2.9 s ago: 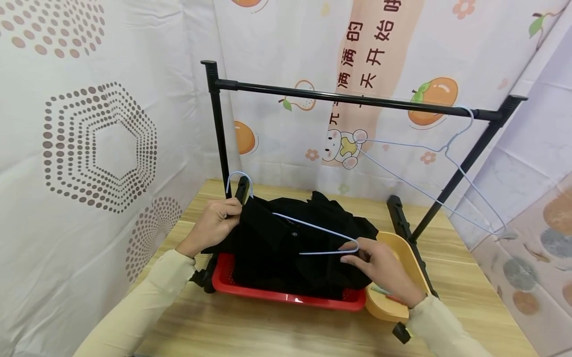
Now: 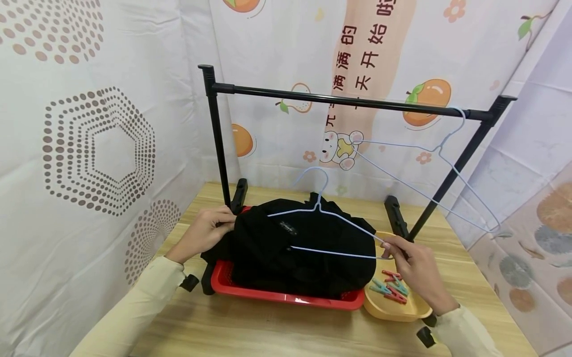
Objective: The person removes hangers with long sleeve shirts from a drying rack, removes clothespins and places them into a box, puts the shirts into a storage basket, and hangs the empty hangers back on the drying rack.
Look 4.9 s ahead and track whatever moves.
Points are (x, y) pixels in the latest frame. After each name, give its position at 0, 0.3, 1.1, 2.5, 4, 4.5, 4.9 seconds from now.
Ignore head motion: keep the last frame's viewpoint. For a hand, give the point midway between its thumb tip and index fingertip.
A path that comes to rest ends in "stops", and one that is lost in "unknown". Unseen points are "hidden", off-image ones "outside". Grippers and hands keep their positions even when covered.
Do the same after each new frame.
light blue wire hanger: (320, 227) (325, 226) (341, 220) (352, 205) (366, 193) (395, 171) (409, 162)
left hand: (234, 226) (234, 224) (236, 227) (209, 236) (213, 252) stops
right hand: (385, 249) (390, 250) (407, 250) (412, 246) (428, 240) (453, 225) (465, 216)

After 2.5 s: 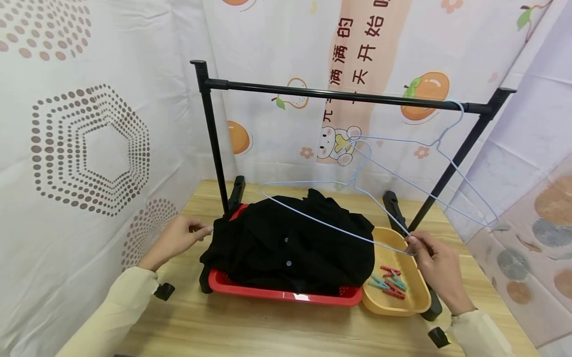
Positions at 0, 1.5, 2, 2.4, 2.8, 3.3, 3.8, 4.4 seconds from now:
light blue wire hanger: (349, 201) (362, 189) (391, 167) (404, 157) (397, 162) (394, 164) (398, 168) (398, 168)
left hand: (206, 235) (210, 251) (211, 251) (211, 251) (213, 253) (211, 253) stops
right hand: (410, 242) (427, 235) (451, 220) (463, 211) (456, 213) (446, 216) (391, 251) (358, 267)

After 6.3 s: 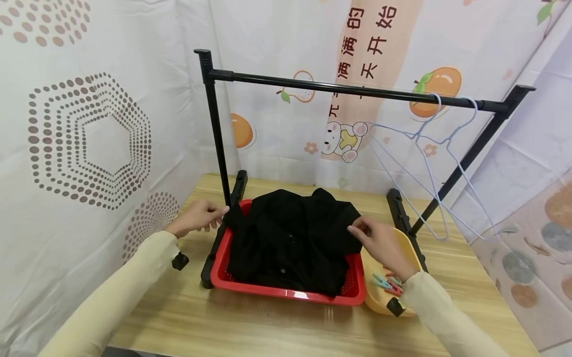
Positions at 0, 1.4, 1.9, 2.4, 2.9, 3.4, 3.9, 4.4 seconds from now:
left hand: (221, 219) (263, 251) (261, 240) (263, 202) (262, 205) (269, 197) (258, 255) (260, 261)
right hand: (348, 233) (313, 258) (318, 252) (340, 218) (345, 218) (335, 204) (311, 272) (313, 279)

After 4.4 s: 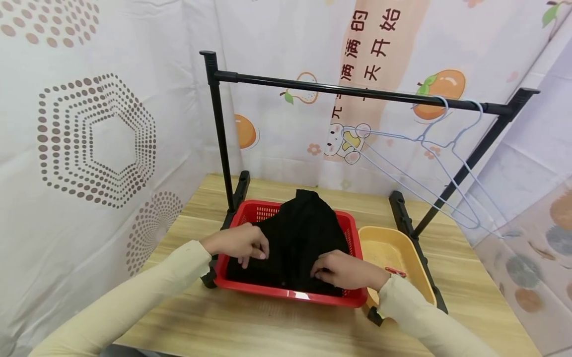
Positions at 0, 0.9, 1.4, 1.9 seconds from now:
black long sleeve shirt: (295, 246) (294, 247) (295, 248) (296, 259)
left hand: (263, 261) (279, 228) (260, 245) (263, 278)
right hand: (314, 280) (325, 232) (324, 253) (325, 291)

